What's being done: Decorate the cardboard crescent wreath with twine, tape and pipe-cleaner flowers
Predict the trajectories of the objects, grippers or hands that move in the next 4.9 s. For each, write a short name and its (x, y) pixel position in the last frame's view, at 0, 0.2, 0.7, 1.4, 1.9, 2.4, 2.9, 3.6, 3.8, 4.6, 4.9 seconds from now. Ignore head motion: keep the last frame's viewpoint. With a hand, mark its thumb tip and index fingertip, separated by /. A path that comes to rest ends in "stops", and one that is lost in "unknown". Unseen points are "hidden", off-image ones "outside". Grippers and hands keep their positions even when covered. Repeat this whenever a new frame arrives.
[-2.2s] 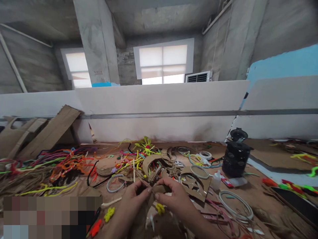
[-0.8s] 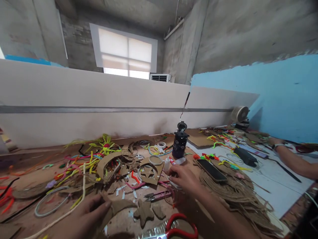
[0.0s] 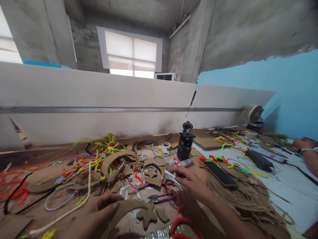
cardboard crescent: (118, 214) (111, 213) (79, 225) (88, 235) (94, 232) (98, 231) (101, 229) (105, 226) (105, 226) (106, 228) (111, 228)
white tape roll: (174, 181) (167, 184) (135, 218) (111, 215) (114, 213) (118, 209) (117, 211) (117, 213) (118, 214) (120, 214) (122, 203)
left hand: (124, 200)/(124, 201) (119, 198)/(119, 198) (91, 191)/(96, 189) (100, 193)/(105, 189) (103, 192)/(108, 188) (105, 193)/(108, 188) (105, 193)/(108, 187) (106, 191)/(109, 189) (106, 192)/(108, 189) (106, 191)/(108, 188) (113, 197)/(112, 196)
right hand: (174, 178)/(169, 174) (168, 180)/(165, 178) (131, 203)/(138, 201) (108, 198)/(114, 199) (113, 196)/(117, 199) (115, 194)/(119, 197) (115, 194)/(119, 197) (112, 197)/(116, 199) (113, 196)/(116, 197) (111, 199)/(118, 197) (117, 203)/(117, 195)

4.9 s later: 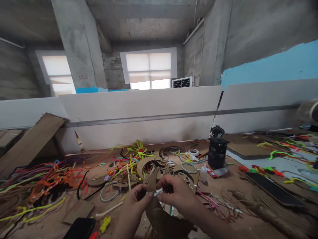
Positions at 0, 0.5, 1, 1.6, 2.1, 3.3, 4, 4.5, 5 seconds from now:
cardboard crescent: (159, 218) (165, 219) (166, 217) (169, 211) (166, 211) (140, 219) (140, 229) (139, 235) (139, 235)
white tape roll: (166, 198) (167, 196) (165, 195) (166, 195) (168, 194) (155, 224) (156, 225) stops
pink thread snips: (203, 207) (203, 207) (203, 207) (189, 198) (180, 191) (168, 197) (156, 196) stops
left hand: (157, 191)/(155, 192) (158, 191)/(153, 190) (155, 189)/(151, 187) (156, 189)/(152, 189) (157, 189)/(154, 192) (151, 191)/(150, 187) (150, 192)/(151, 192) stops
right hand: (159, 198)/(158, 192) (186, 185)/(180, 181) (215, 214)/(207, 212) (201, 183)/(201, 188) (184, 199)/(176, 191) (175, 198)/(172, 201) (166, 195)/(167, 199) (164, 198)/(163, 198) (165, 197)/(163, 197)

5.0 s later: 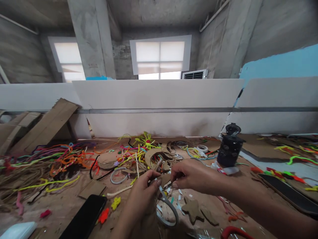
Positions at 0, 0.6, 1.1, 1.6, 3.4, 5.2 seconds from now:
cardboard crescent: (150, 216) (151, 216) (151, 217) (148, 211) (203, 225) hidden
white tape roll: (166, 211) (167, 212) (168, 211) (171, 210) (200, 198) (196, 209)
pink thread snips: (169, 185) (168, 187) (168, 188) (181, 187) (217, 189) (235, 199)
left hand: (162, 181)/(162, 180) (164, 182)/(164, 180) (163, 182)/(164, 180) (158, 177)/(157, 176) (202, 229)/(209, 225) unknown
right hand: (175, 186)/(173, 185) (174, 186)/(172, 186) (175, 187)/(173, 187) (187, 189)/(183, 187) (224, 189)/(220, 194) (206, 206)/(199, 196)

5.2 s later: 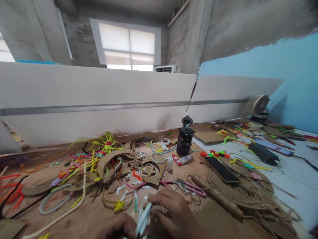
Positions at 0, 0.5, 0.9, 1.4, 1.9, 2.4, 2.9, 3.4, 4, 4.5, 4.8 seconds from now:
cardboard crescent: hidden hidden outside (83, 237) (79, 236) (91, 200) (115, 188) (117, 187) stops
white tape roll: (144, 220) (174, 180) (186, 173) (181, 175) stops
right hand: (152, 214)/(146, 204) (179, 170)/(174, 166) (190, 165)/(183, 162) (119, 212)/(117, 200) (97, 221)/(105, 214) (118, 190)/(117, 178) (122, 180)/(123, 186) (121, 183)/(125, 189) (124, 181)/(127, 187) stops

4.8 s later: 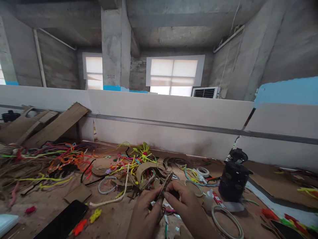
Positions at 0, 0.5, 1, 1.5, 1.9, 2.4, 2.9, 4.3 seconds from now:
cardboard crescent: (161, 196) (162, 198) (162, 200) (161, 209) (161, 211) (161, 212) (162, 213) (163, 214)
left hand: (160, 198)/(165, 188) (161, 200)/(165, 187) (161, 201)/(165, 190) (163, 197)/(167, 193) (162, 198)/(167, 194) (162, 198)/(167, 195) stops

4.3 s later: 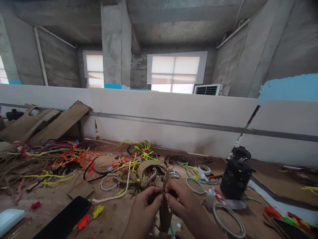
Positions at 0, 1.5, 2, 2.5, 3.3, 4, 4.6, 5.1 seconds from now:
cardboard crescent: (165, 210) (164, 212) (160, 212) (150, 194) (143, 173) (140, 172) (137, 171) hidden
left hand: (165, 195)/(168, 194) (164, 193)/(164, 193) (157, 184)/(157, 185) (143, 174)/(142, 174) (131, 165)/(134, 162) (126, 166)/(129, 158) (126, 165)/(126, 161) unknown
right hand: (168, 196)/(169, 199) (167, 194)/(168, 199) (174, 185)/(175, 191) (165, 199)/(162, 195) (170, 184)/(169, 187) (149, 227)/(143, 208) (163, 204)/(158, 193) (194, 186)/(192, 181)

